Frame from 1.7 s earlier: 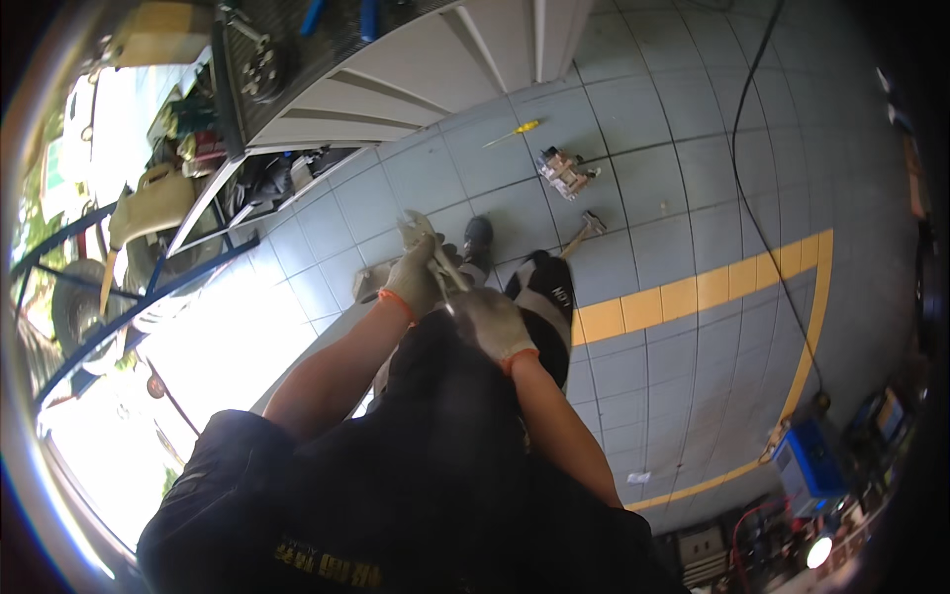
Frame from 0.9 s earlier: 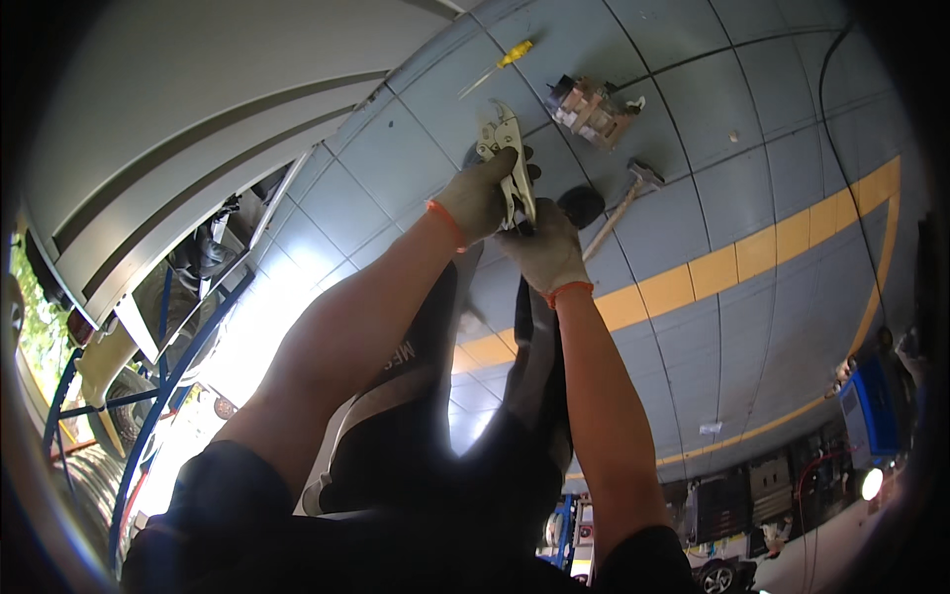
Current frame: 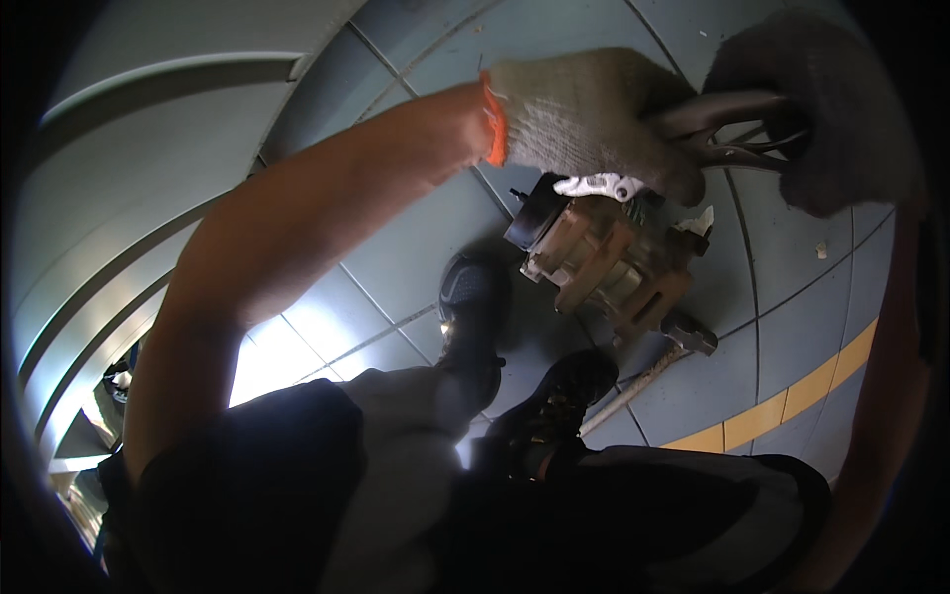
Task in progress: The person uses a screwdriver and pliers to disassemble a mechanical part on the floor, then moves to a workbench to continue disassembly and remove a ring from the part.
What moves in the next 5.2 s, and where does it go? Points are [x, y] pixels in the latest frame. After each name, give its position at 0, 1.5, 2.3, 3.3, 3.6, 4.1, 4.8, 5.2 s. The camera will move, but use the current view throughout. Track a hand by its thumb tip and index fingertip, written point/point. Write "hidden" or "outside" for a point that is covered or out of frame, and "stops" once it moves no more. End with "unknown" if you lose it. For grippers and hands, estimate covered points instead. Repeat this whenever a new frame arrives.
silver locking pliers: [690, 137] [704, 120] [630, 165] [639, 154] [634, 151] [641, 144] [690, 98] [689, 105]
left hand: [680, 194]/[659, 147] [718, 176]/[702, 143] [652, 226]/[612, 173] [650, 218]/[607, 162] [654, 211]/[614, 158] [661, 185]/[628, 147] [731, 152]/[700, 137] [724, 175]/[695, 144]
right hand: [754, 114]/[736, 66] [768, 68]/[755, 40] [742, 57]/[727, 49] [760, 55]/[754, 29] [748, 49]/[730, 25] [764, 24]/[751, 2] [772, 40]/[759, 14] [776, 45]/[763, 20]

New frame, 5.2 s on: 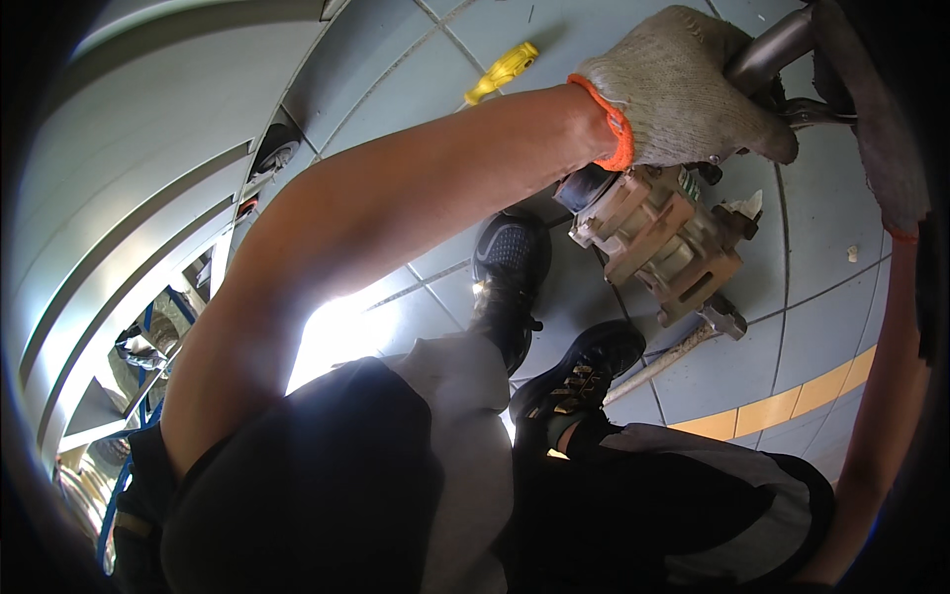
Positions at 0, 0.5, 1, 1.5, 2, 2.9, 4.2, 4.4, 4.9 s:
left hand: [795, 167]/[764, 128] [804, 164]/[772, 138] [792, 144]/[762, 131] [793, 176]/[756, 161] [791, 176]/[751, 166] [792, 161]/[749, 161] [790, 162]/[746, 150] stops
right hand: [839, 48]/[823, 19] [843, 56]/[828, 26] [836, 50]/[820, 20] [828, 50]/[812, 19] [826, 47]/[809, 16] [819, 51]/[802, 20] [804, 28]/[786, 1] [798, 26]/outside [785, 25]/[769, 1]

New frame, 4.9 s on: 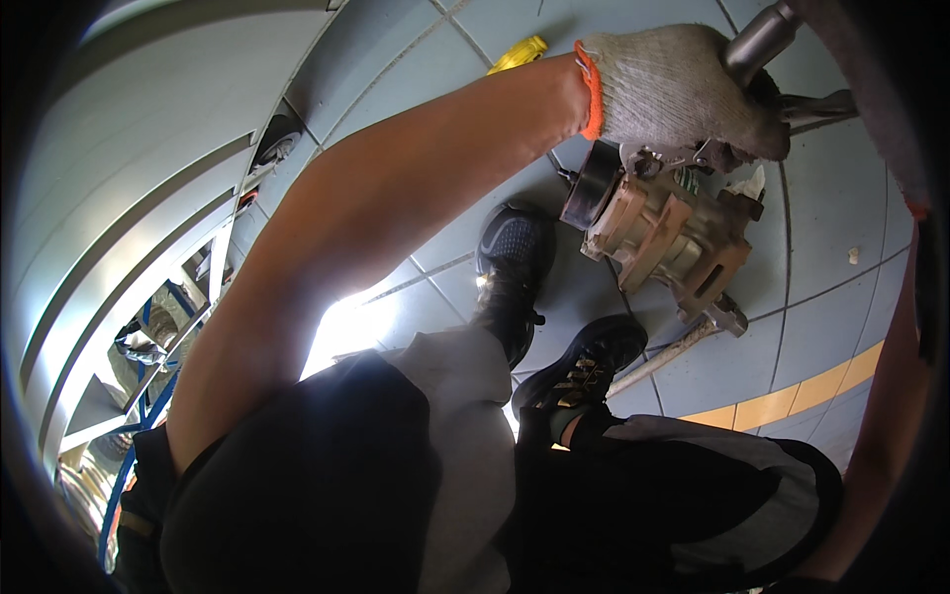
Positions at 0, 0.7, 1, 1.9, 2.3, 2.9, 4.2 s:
silver locking pliers: [748, 77] [751, 80] [734, 82] [697, 119] [703, 119] [700, 115] [695, 119]
left hand: [798, 168]/[754, 144] [799, 173]/[759, 145] [802, 165]/[769, 150] [791, 112]/[790, 125] [773, 123]/[789, 130] [775, 119]/[783, 118] [819, 125]/[796, 120]
right hand: [795, 28]/[779, 3] [784, 26]/outside [756, 27]/[752, 0] [759, 37]/[758, 17] [791, 39]/[782, 21] [785, 41]/[770, 20] [751, 17]/outside

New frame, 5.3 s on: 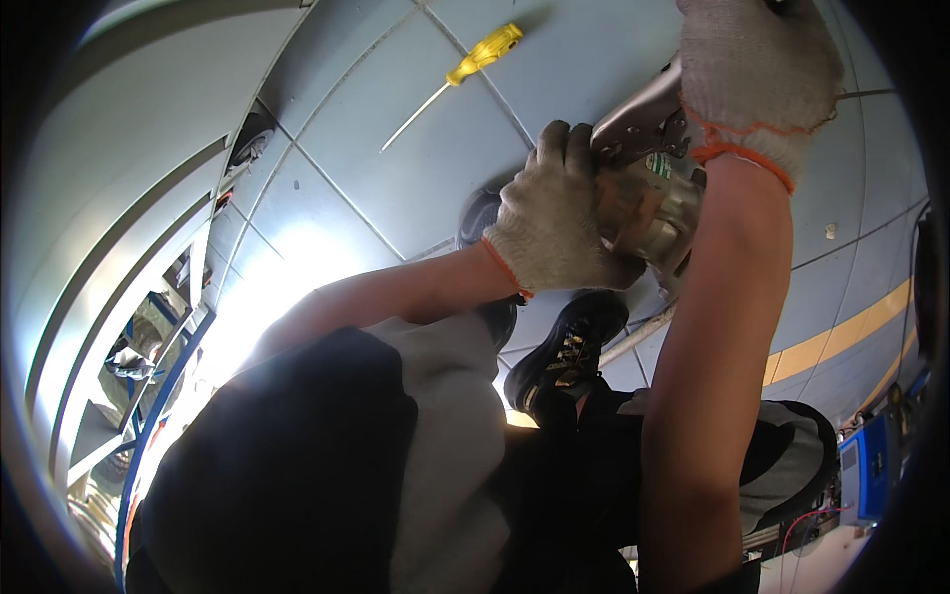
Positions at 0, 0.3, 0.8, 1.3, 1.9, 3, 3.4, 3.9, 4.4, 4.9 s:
silver locking pliers: [658, 114] [661, 109] [666, 104] [678, 98] [738, 169] [766, 176] [798, 177] [713, 112] [732, 25] [732, 25]
yellow-handled screwdriver: [453, 80] [453, 80] [453, 80] [453, 80] [453, 80] [453, 80] [453, 80] [453, 80] [453, 80] [518, 62]
metal compressor with black pulley: [641, 212] [639, 214] [636, 221] [641, 221] [631, 240] [612, 247] [612, 247] [612, 247] [612, 247] [617, 236]
left hand: [630, 254]/[573, 140] [627, 252]/[576, 142] [616, 265]/[574, 139] [617, 260]/[582, 140] [601, 272]/[615, 158] [793, 207]/[798, 173] [794, 205]/[791, 157] [864, 147]/[810, 87] [490, 163]/[471, 121] [596, 265]/[586, 158]
right hand: [722, 1]/[738, 22] outside/[738, 17] [716, 6]/[734, 18] outside/[729, 18] [801, 118]/[803, 135] [838, 201]/[808, 180] [832, 199]/[821, 164] [806, 185]/[805, 166] [756, 111]/[768, 97] [578, 65]/[568, 41]

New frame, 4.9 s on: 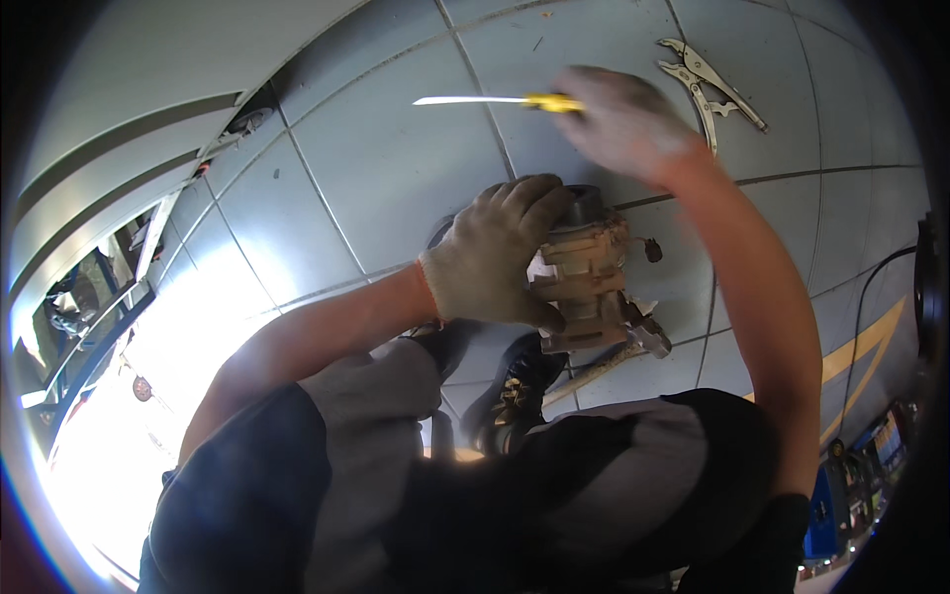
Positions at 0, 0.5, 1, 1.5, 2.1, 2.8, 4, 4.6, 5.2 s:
yellow-handled screwdriver: [527, 101] [751, 306] [728, 324] [728, 324] [724, 328] [720, 332] [723, 327] [729, 309] [736, 287]
left hand: [558, 298]/[565, 198] [582, 294]/[614, 236] [568, 292]/[617, 242] [564, 293]/[617, 241] [568, 292]/[618, 241] [568, 294]/[618, 243] [569, 287]/[620, 247] [569, 288]/[621, 239] [573, 291]/[623, 239]
right hand: [575, 116]/[570, 94] [797, 352]/[789, 309] [769, 363]/[763, 327] [770, 365]/[764, 329] [767, 372]/[762, 334] [751, 365]/[733, 323] [749, 336]/[743, 323] [737, 321]/[738, 287] [751, 311]/[759, 281]

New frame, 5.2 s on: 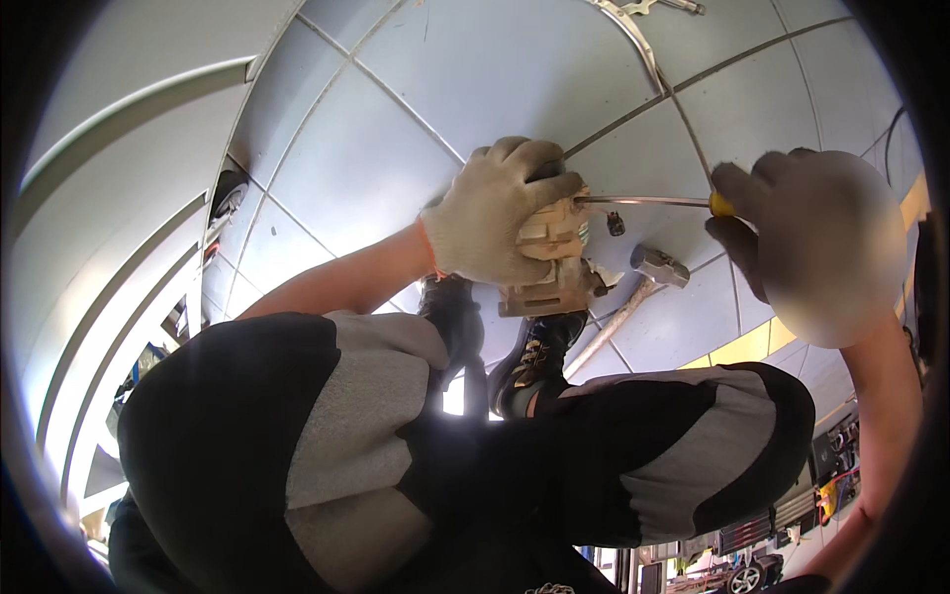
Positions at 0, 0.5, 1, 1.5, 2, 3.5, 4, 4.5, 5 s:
yellow-handled screwdriver: [702, 202] [688, 218] [673, 207] [690, 215] [703, 209] [710, 215] [707, 214] [706, 194] [717, 213]
right hand: [736, 223]/[737, 185] [739, 248]/[727, 201] [747, 223]/[729, 192] [736, 242]/[725, 200] [745, 226]/[725, 191] [741, 228]/[740, 161] [737, 215]/[735, 177] [730, 206]/[727, 155] [827, 201]/[809, 156]

